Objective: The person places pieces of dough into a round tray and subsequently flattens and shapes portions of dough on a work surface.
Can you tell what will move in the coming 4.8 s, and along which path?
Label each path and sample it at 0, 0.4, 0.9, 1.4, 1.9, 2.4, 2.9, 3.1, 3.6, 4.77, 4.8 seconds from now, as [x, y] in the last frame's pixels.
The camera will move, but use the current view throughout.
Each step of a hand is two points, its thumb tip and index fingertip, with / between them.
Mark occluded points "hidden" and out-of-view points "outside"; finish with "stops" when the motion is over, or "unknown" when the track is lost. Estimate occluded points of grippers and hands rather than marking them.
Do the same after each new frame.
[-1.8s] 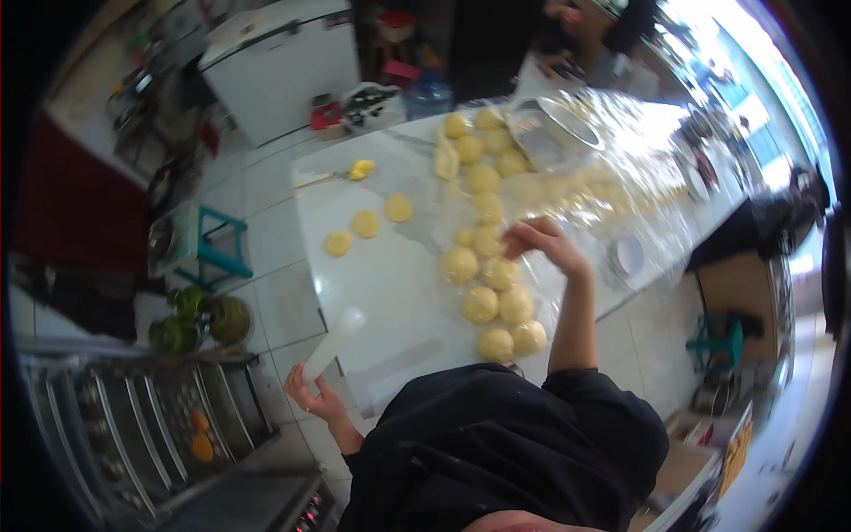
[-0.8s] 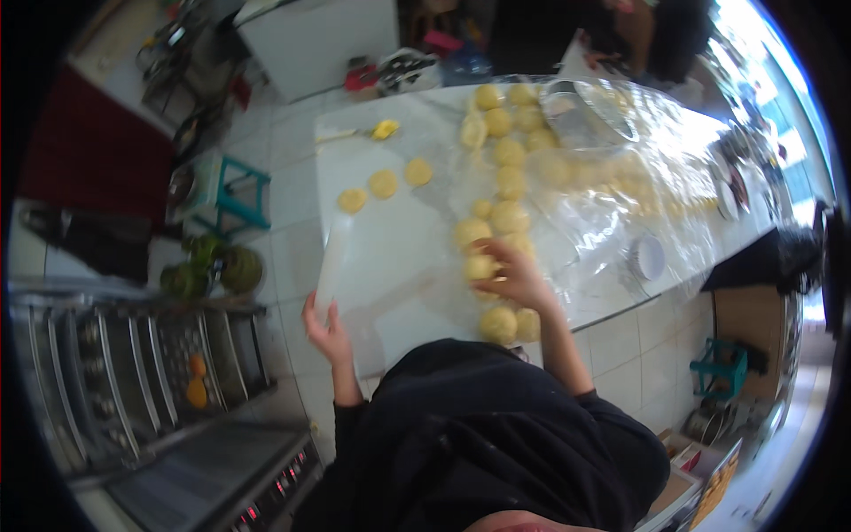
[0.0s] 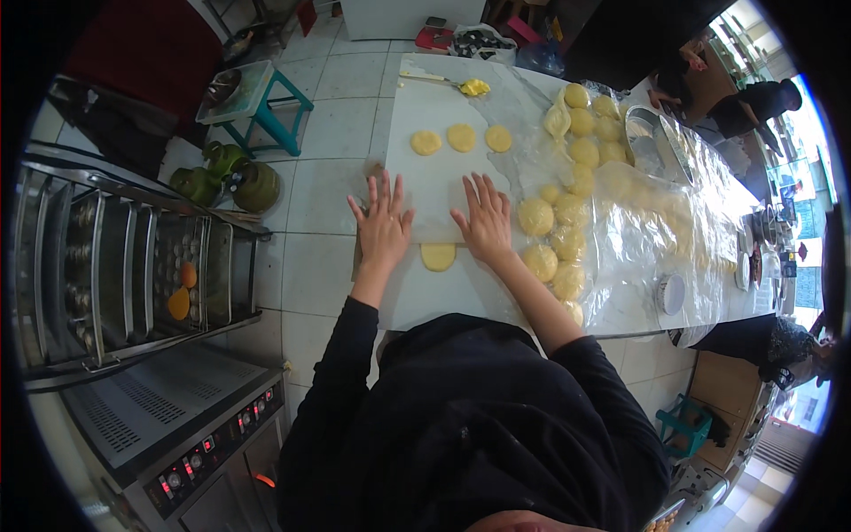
white rolling pin: [435, 233] [435, 297] [304, 261] [320, 251] [343, 217] [314, 227] [391, 215] [438, 266] [434, 239] [343, 254] [343, 251]
clear plastic sheet: [645, 237] [645, 237] [645, 237] [645, 237] [671, 250] [646, 244] stops
small yellow dough piece: [437, 253] [441, 255] [458, 217] [498, 170] stops
small yellow dough piece: hidden hidden hidden hidden hidden [611, 264] [433, 257] [466, 174] stops
left hand: [415, 216]/[400, 180] [391, 295]/[396, 284] [296, 277]/[283, 271] [313, 266]/[300, 258] [351, 228]/[331, 217] [329, 242]/[310, 233] [370, 243]/[356, 229] [404, 275]/[401, 253] [414, 216]/[398, 183] [318, 273]/[306, 260] [320, 272]/[308, 259]
right hand: [454, 213]/[470, 178] [446, 260]/[444, 230] [468, 211]/[464, 200] [601, 210]/[593, 211] [645, 235]/[663, 237] [624, 263]/[622, 251] [434, 265]/[437, 222] [465, 275]/[469, 237] [458, 223]/[467, 191] [454, 199]/[478, 160] [453, 196]/[480, 159]

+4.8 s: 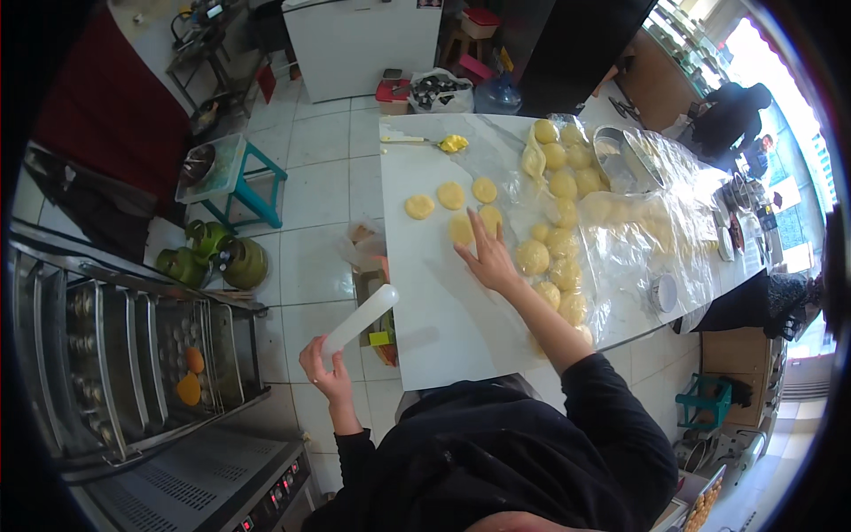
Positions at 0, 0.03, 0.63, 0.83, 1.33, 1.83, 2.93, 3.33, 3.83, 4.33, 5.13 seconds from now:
white rolling pin: [356, 322] [356, 319] [365, 299] [424, 290] [448, 320] [380, 312] [450, 350] [349, 362] [300, 335] [349, 282] [396, 276]
clear plastic sheet: [632, 253] [632, 253] [618, 257] [604, 245] [667, 245] [635, 254] [635, 254] [635, 254] [635, 254] [630, 252] [666, 246]
small yellow dough piece: hidden hidden hidden hidden hidden [455, 332] [444, 325] [451, 337] [430, 239] stops
left hand: [335, 343]/[321, 333] [336, 342]/[323, 332] [380, 326]/[360, 317] [448, 318]/[426, 306] [476, 348]/[453, 338] [396, 349]/[376, 345] [425, 362]/[419, 345] [330, 390]/[318, 379] [307, 362]/[293, 355] [387, 312]/[374, 302] [435, 307]/[414, 294]
right hand: [453, 251]/[469, 209] [453, 249]/[471, 208] [623, 295]/[622, 287] [618, 269]/[629, 253] [635, 255]/[644, 249] [462, 342]/[462, 314] [466, 323]/[462, 292] [454, 327]/[448, 321] [426, 270]/[433, 229] [623, 276]/[619, 278] [644, 243]/[653, 240]

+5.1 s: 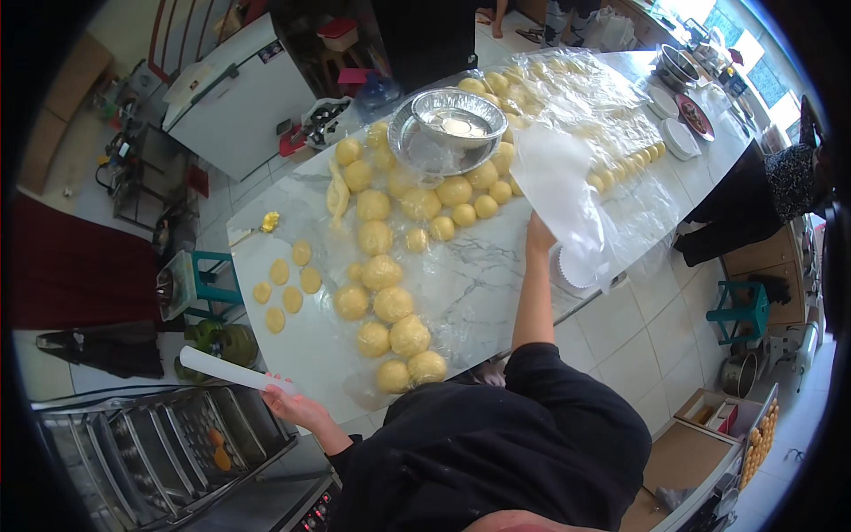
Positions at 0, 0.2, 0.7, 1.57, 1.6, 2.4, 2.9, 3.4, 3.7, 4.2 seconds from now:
white rolling pin: [234, 372] [230, 373] [220, 400] [326, 381] [323, 378] [324, 388] [303, 397] [259, 384] [196, 328] [159, 308]
clear plastic sheet: [562, 193] [569, 192] [545, 226] [495, 252] stops
small yellow dough piece: hidden hidden [501, 257] [316, 373] [316, 373] [317, 383] [269, 289] [258, 268] [251, 272] [251, 272]
left hand: [265, 385]/[263, 373] [259, 388]/[259, 376] [246, 412]/[248, 402] [313, 388]/[296, 370] [309, 379]/[290, 361] [319, 395]/[309, 383] [278, 398]/[273, 391] [259, 396]/[250, 394] [214, 340]/[218, 343] [188, 294]/[184, 303]
right hand: [534, 201]/[547, 191] [536, 204]/[548, 196] [499, 253]/[500, 240] [345, 371]/[335, 344] [339, 363]/[329, 336] [322, 381]/[323, 375] [271, 280]/[273, 277] [267, 276]/[257, 252] [243, 378]/[243, 365] [217, 479]/[218, 467]

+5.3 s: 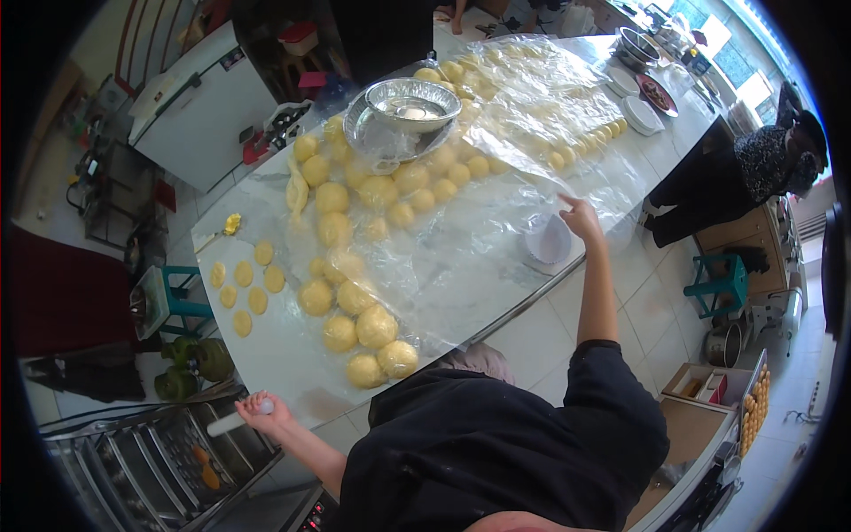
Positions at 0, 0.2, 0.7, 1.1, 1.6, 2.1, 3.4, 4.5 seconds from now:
white rolling pin: [239, 419] [240, 413] [243, 421] [245, 423] [218, 432] [203, 406] [302, 408] [240, 389]
clear plastic sheet: [492, 219] [486, 198] [490, 205] [506, 201] [551, 205] [473, 246] stops
small yellow dough piece: hidden hidden hidden hidden hidden [294, 344] [288, 384] [235, 254]
left hand: [233, 398]/[244, 405] [236, 395]/[246, 403] [238, 400]/[248, 409] [242, 401]/[253, 410] [227, 420]/[237, 425] [217, 425]/[226, 415] [281, 415]/[275, 406] [231, 410]/[219, 406]
right hand: [564, 210]/[562, 191] [550, 189]/[564, 160] [556, 151]/[554, 144] [551, 184]/[557, 179] [602, 181]/[607, 175] [316, 346]/[297, 321] [291, 378]/[282, 363] [240, 244]/[246, 211]

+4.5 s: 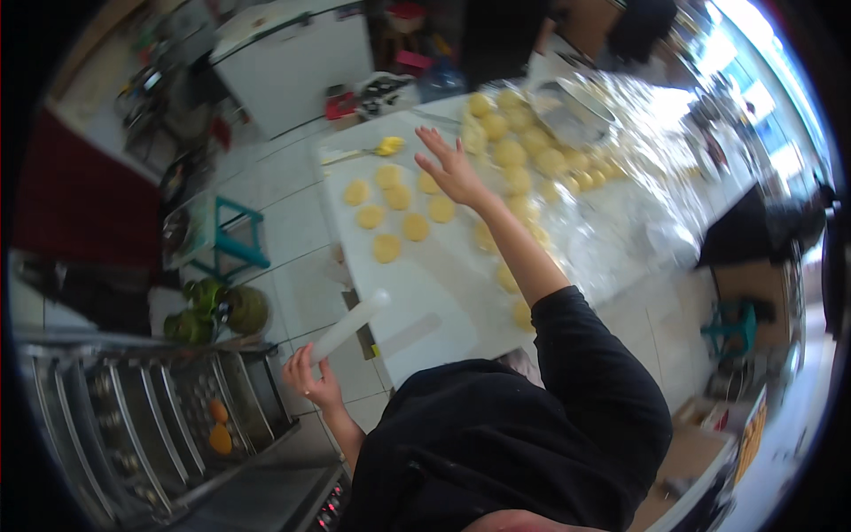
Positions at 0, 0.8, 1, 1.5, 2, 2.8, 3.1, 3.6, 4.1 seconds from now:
white rolling pin: [343, 330] [470, 292] [475, 284] [458, 268] [419, 289] [391, 313] [437, 329] [443, 349] [313, 368]
clear plastic sheet: [625, 219] [659, 189] [664, 149] [652, 151] stops
small yellow dough piece: hidden hidden [656, 187] [656, 187] [650, 198] [433, 332] stops
left hand: [321, 355]/[309, 347] [446, 316]/[441, 303] [458, 312]/[451, 298] [445, 300]/[437, 285] [416, 318]/[403, 309] [379, 346]/[364, 337] [420, 337]/[402, 315] [413, 362]/[407, 348] [311, 384]/[306, 387]
right hand: [425, 162]/[429, 135] [678, 181]/[673, 185] [678, 142]/[678, 147] [642, 215]/[650, 208] [647, 195]/[655, 193] [438, 336]/[435, 302] [464, 322]/[461, 297] [476, 329]/[468, 307] [449, 327]/[442, 316]

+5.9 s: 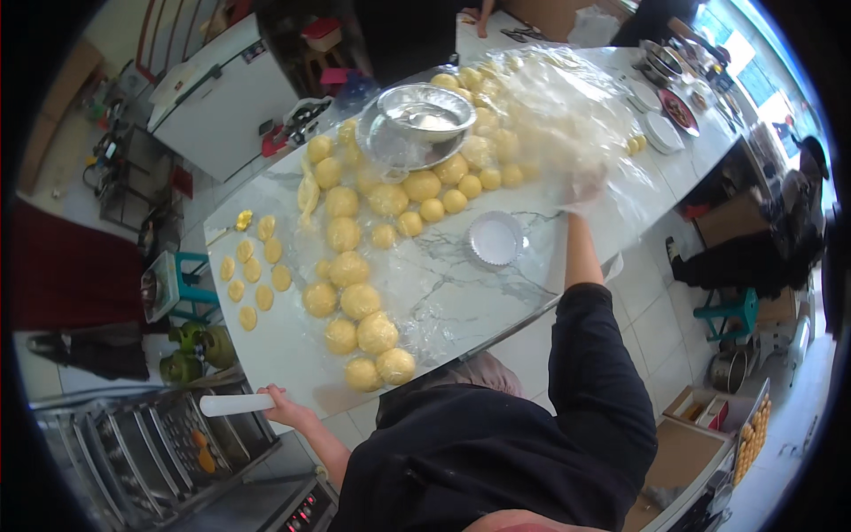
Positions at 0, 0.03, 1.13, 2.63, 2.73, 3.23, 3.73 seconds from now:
white rolling pin: [239, 403] [239, 407] [279, 471] [315, 395] [323, 400] [249, 405] [241, 405]
clear plastic sheet: [572, 133] [569, 128] [498, 179] stops
small yellow dough piece: hidden hidden [560, 193] [305, 380] [305, 380] [311, 389] [267, 342]
left hand: [271, 383]/[274, 390] [271, 387]/[273, 394] [294, 453]/[295, 457] [310, 402]/[300, 385] [305, 409]/[298, 398] [250, 430]/[239, 425] [248, 425]/[238, 424]
right hand: [571, 170]/[589, 162] [571, 169]/[589, 161] [541, 189]/[545, 188] [329, 390]/[319, 363] [323, 376]/[311, 351] [307, 380]/[304, 374] [280, 371]/[267, 338]

